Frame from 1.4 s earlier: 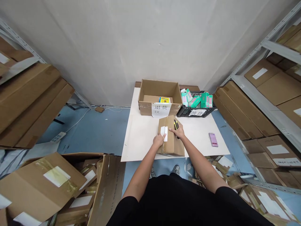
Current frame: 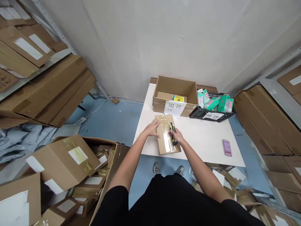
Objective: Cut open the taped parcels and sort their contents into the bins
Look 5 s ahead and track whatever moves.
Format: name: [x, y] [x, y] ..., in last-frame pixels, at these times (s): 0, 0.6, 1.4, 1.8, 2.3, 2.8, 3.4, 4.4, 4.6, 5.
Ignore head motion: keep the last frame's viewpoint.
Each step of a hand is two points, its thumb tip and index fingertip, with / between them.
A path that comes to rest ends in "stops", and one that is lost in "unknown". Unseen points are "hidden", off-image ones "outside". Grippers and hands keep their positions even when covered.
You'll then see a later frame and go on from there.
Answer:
small taped cardboard parcel: [167, 134] [173, 135] [174, 135] [174, 133] [181, 130] [186, 127] [186, 126] [187, 128] [189, 130] [190, 130]
yellow and black utility knife: [173, 132] [170, 119] [174, 125] [186, 142] [203, 138] [203, 125] [206, 133] [202, 121] [204, 120] [200, 128]
left hand: [160, 136]/[159, 121] [173, 139]/[166, 123] [173, 139]/[167, 123] [173, 138]/[166, 123] [180, 136]/[170, 124] [190, 133]/[180, 126] [194, 133]/[187, 123] [184, 130]/[178, 124] [182, 129]/[184, 123] [181, 139]/[191, 129]
right hand: [170, 130]/[170, 131] [171, 120]/[170, 116] [172, 131]/[173, 126] [187, 147]/[185, 144] [198, 138]/[205, 135] [202, 123]/[204, 122] [207, 130]/[203, 129] [198, 120]/[204, 119] [198, 121]/[205, 119] [197, 134]/[202, 126]

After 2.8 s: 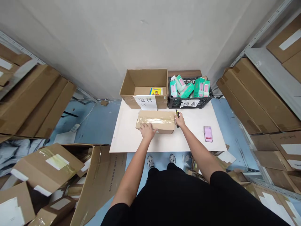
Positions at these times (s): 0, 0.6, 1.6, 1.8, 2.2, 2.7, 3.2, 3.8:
small taped cardboard parcel: [156, 122] [156, 120] [159, 122] [161, 123] [162, 124] [171, 123] stops
yellow and black utility knife: [177, 116] [178, 124] [177, 111] [177, 110] [175, 120] [193, 113] [193, 127] [194, 131]
left hand: [159, 127]/[151, 121] [164, 126]/[159, 117] [154, 125]/[149, 119] [152, 124]/[155, 118] [152, 134]/[163, 122] [181, 132]/[173, 119] stops
right hand: [174, 115]/[178, 113] [176, 122]/[175, 120] [170, 112]/[178, 110] [170, 113]/[178, 110] [169, 127]/[176, 118] [191, 114]/[192, 112] [192, 125]/[192, 121] [193, 128]/[192, 125]

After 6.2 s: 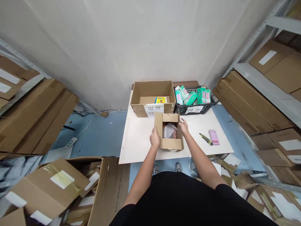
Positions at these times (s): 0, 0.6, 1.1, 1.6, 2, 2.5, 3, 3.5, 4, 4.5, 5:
small taped cardboard parcel: [170, 132] [174, 132] [164, 136] [147, 133] [148, 132] [148, 132] [149, 130] [141, 129] [131, 132] stops
orange and black book: [174, 133] [174, 133] [174, 133] [174, 133] [174, 133] [174, 133] [159, 118] [146, 105] [178, 131] [178, 131] [177, 134]
white wrapping sheet: [169, 130] [169, 130] [169, 130] [169, 130] [139, 132] [144, 129] [143, 130] [149, 121] [174, 139] [171, 136] [157, 136]
left hand: [156, 133]/[154, 125] [172, 141]/[170, 145] [163, 156]/[162, 151] [148, 152]/[147, 151] [149, 151]/[148, 151] [149, 151]/[148, 151] [148, 150]/[147, 149] [140, 147]/[139, 146] [133, 151]/[133, 146] [177, 137]/[174, 134] [159, 137]/[158, 133]
right hand: [177, 124]/[180, 119] [189, 125]/[187, 127] [177, 127]/[175, 132] unknown

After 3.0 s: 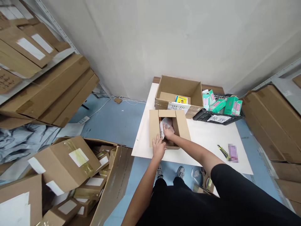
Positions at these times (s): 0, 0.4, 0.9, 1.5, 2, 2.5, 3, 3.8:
small taped cardboard parcel: [168, 129] [161, 125] [151, 126] stops
orange and black book: [184, 119] [174, 103] [195, 136] [195, 136] [192, 138] [193, 141] [194, 140] [206, 125]
white wrapping sheet: [165, 127] [179, 121] [190, 143] [186, 139] [171, 136] [171, 134] stops
left hand: [166, 149]/[165, 147] [158, 143]/[157, 143] [152, 147]/[153, 141] [193, 142]/[190, 138] [175, 138]/[175, 133] [184, 141]/[183, 137] [194, 144]/[191, 142] [211, 137]/[203, 121]
right hand: [165, 136]/[163, 124] [187, 127]/[184, 113] [190, 148]/[189, 139] [196, 144]/[196, 137] [198, 150]/[195, 142] [201, 154]/[197, 144] [202, 153]/[198, 144] [229, 135]/[224, 127]

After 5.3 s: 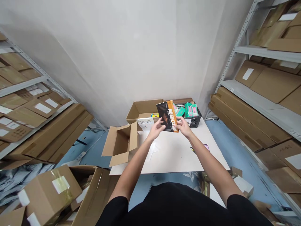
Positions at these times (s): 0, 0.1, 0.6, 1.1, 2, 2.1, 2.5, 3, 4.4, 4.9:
small taped cardboard parcel: [122, 143] [122, 143] [122, 143] [122, 143] [122, 143] [122, 143] [122, 143] [128, 144] outside hidden
orange and black book: [168, 116] [162, 115] [160, 116] [160, 109] [157, 116] [157, 116] [157, 116] [157, 116] hidden hidden
white wrapping sheet: [152, 151] [152, 151] [152, 151] [152, 151] [156, 151] [160, 152] [158, 149] [128, 143] outside hidden
left hand: [165, 126]/[162, 118] [169, 126]/[165, 117] [148, 119]/[149, 112] [145, 108]/[143, 104] [156, 154]/[153, 149] unknown
right hand: [173, 126]/[173, 118] [167, 129]/[164, 120] [164, 119]/[165, 113] [159, 107]/[162, 103] [167, 153]/[166, 148] [163, 153]/[163, 148] [155, 145]/[156, 144] [124, 148]/[123, 145] outside outside

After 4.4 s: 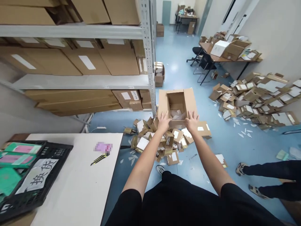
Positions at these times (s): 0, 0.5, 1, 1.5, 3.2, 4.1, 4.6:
small taped cardboard parcel: [177, 108] [188, 120] hidden hidden hidden hidden hidden
left hand: [168, 123]/[172, 121] [149, 126]/[150, 119] outside unknown
right hand: [184, 124]/[183, 121] [163, 122]/[160, 115] [72, 222]/outside unknown

